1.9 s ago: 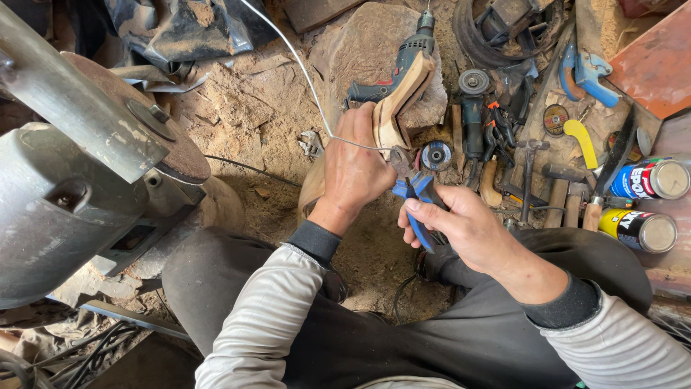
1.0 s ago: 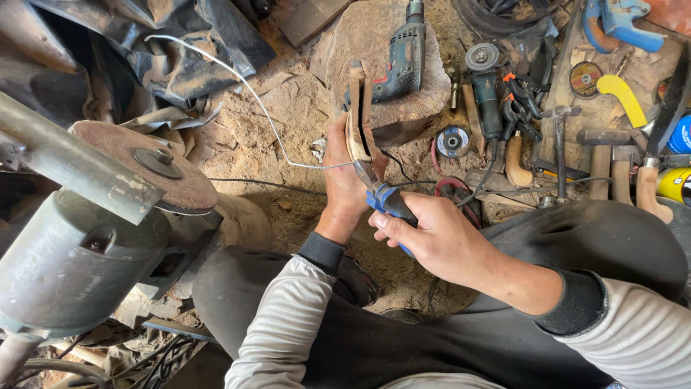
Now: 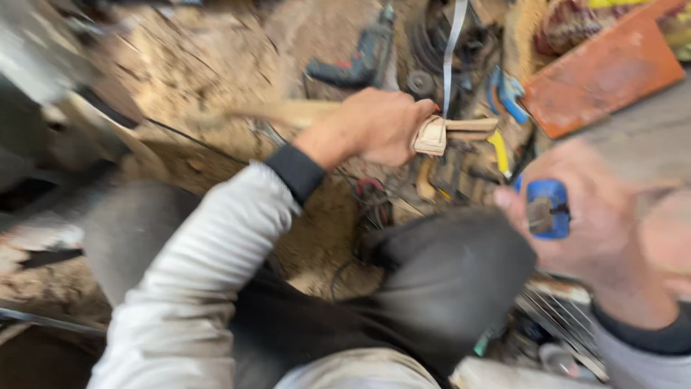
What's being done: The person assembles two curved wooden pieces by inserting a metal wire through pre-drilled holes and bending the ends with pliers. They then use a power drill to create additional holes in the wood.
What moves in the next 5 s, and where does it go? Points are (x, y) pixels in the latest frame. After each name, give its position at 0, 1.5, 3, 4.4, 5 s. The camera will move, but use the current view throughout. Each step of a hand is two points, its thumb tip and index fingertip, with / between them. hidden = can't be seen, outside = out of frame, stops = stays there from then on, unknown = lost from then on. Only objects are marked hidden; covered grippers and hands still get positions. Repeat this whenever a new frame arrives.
curved wooden sheath: (340, 117) (417, 245) (334, 121) (335, 120) (322, 113)
blue-handled pliers: (545, 209) (536, 224) (388, 209) (385, 205) (359, 214)
long metal wire: (450, 54) (462, 235) (344, 71) (323, 70) hidden
left hand: (412, 148)/(415, 127) (390, 262)/(392, 254) (390, 146)/(413, 97) (386, 143)/(409, 92) (378, 135)/(384, 83)
right hand: (493, 197)/(508, 184) (461, 237)/(464, 222) (396, 215)/(370, 229) (408, 196)/(379, 228) (357, 208)/(358, 229)

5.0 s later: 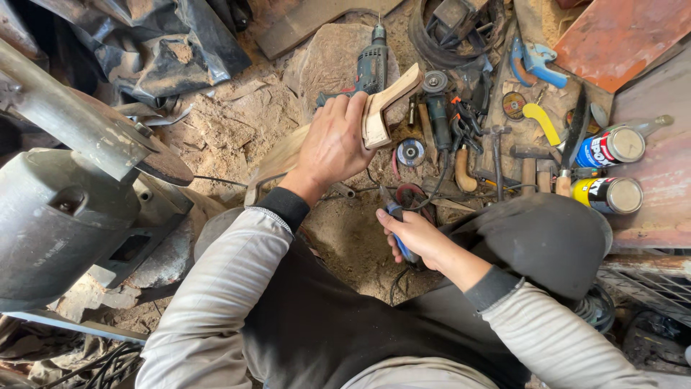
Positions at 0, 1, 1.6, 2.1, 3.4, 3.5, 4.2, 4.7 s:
curved wooden sheath: (318, 135) (356, 203) (331, 159) (333, 172) (217, 150) (214, 147) (222, 109) (220, 163)
blue-handled pliers: (396, 219) (346, 225) stops
left hand: (375, 141)/(364, 95) (307, 105)/(343, 120) (321, 121)/(333, 112) (330, 137)/(337, 135) (205, 119)/(213, 135) (206, 115)/(217, 130) (240, 122)/(234, 106) (216, 156)/(174, 145)
right hand: (380, 212)/(388, 232) (360, 195)/(343, 184) (353, 179)/(360, 169) (354, 197)/(343, 181) (364, 200)/(367, 200) (360, 196)/(363, 196) (249, 150)/(243, 156) (283, 160)/(283, 162)

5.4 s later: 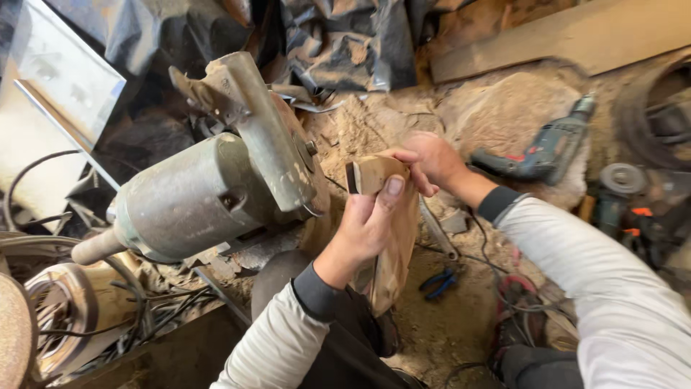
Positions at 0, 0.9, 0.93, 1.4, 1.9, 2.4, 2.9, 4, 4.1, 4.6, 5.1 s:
curved wooden sheath: (394, 227) (531, 344) (533, 345) (541, 356) (543, 321) (536, 322) (523, 311) (520, 309) (520, 306) (533, 320) (531, 317)
long metal wire: hidden outside outside outside (614, 296) (611, 284) outside outside outside outside outside
left hand: (397, 181)/(412, 156) (625, 280)/(610, 292) (629, 285)/(612, 297) (647, 303)/(636, 312) (651, 277)/(623, 270) (651, 267)/(618, 265) (624, 271)/(605, 265) (595, 283)/(590, 262) (588, 278)/(585, 256) (591, 315)/(602, 281) (593, 312)/(591, 275)
right hand: (407, 159)/(397, 152) (614, 333)/(668, 379) (616, 336)/(669, 379) (633, 353)/(681, 385) (633, 311)/(653, 352) (627, 305)/(641, 333) (630, 310)/(664, 329) (607, 299)/(657, 319) (604, 291)/(631, 311) (616, 327)/(636, 337) (603, 322)/(609, 313)

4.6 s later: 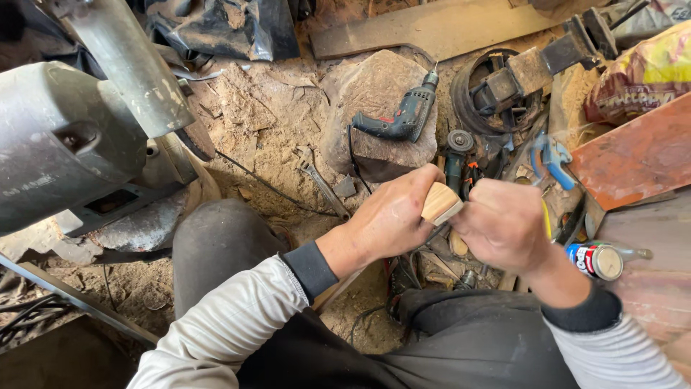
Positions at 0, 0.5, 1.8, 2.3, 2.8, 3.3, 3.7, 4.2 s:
curved wooden sheath: (399, 227) (398, 225) (396, 228) (397, 229) (374, 210) (445, 175) (410, 131) (339, 130)
long metal wire: (531, 166) (497, 163) hidden hidden hidden (495, 56) hidden hidden
left hand: (436, 214)/(440, 184) (436, 210)/(433, 181) (435, 215)/(420, 187) (441, 214)/(423, 187) (410, 172)/(398, 144) (440, 181)/(451, 134) (403, 116)/(424, 141) (304, 73)/(318, 92)
right hand: (450, 213)/(462, 219) (442, 213)/(446, 208) (448, 218)/(455, 220) (452, 217)/(442, 209) (452, 204)/(467, 190) (466, 177)/(463, 171) (435, 195)/(440, 173) (372, 234)/(385, 238)

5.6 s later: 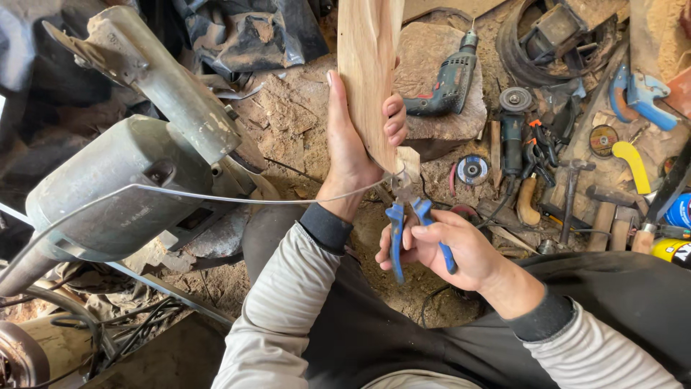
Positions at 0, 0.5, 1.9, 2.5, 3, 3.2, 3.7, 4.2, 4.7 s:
curved wooden sheath: (369, 76) (382, 71) (392, 68) (530, 103) (492, 121) (433, 139) (393, 132) (392, 140) (390, 144)
blue-handled pliers: (410, 219) (417, 215) (397, 221) (433, 249) stops
long metal wire: (189, 194) (207, 248) (277, 232) (297, 192) (313, 160) stops
left hand: (325, 73)/(397, 64) (334, 77)/(412, 58) (352, 78)/(411, 92) (452, 143)/(474, 169) (416, 116)/(457, 139) (421, 124)/(460, 125) (395, 102)/(428, 91) (374, 97)/(417, 84) (372, 97)/(418, 81)
right hand: (421, 227)/(411, 242) (434, 212)/(426, 237) (416, 217)/(405, 242) (507, 139)/(497, 119) (493, 156)/(478, 136) (445, 187)/(430, 170) (414, 225)/(421, 225) (432, 244)/(417, 240) (431, 254)/(419, 246)

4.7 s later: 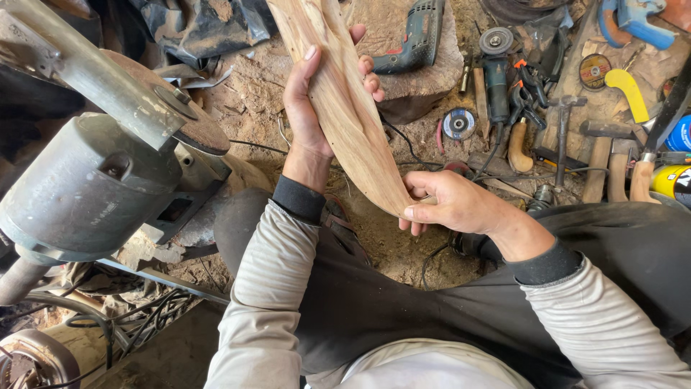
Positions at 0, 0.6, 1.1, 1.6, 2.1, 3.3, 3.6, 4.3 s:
curved wooden sheath: (343, 103) (339, 93) (409, 75) (384, 103) (340, 68) (320, 13) (327, 16) (339, 17)
teal power drill: (419, 41) (419, 41) (419, 41) (419, 41) (416, 25) (506, 136) (490, 140) (484, 129)
left hand: (311, 52)/(362, 28) (320, 55)/(368, 30) (400, 136)/(400, 116) (396, 127)/(399, 117) (346, 71)/(377, 60) (336, 23)/(355, 4) (343, 30)/(359, 14) (347, 45)/(370, 21)
right hand: (405, 211)/(395, 205) (395, 204)/(388, 193) (474, 139)/(510, 108) (460, 22)/(466, 11) (391, 35)/(369, 69) (530, 214)/(533, 167) (513, 217)/(518, 176) (507, 207)/(522, 157)

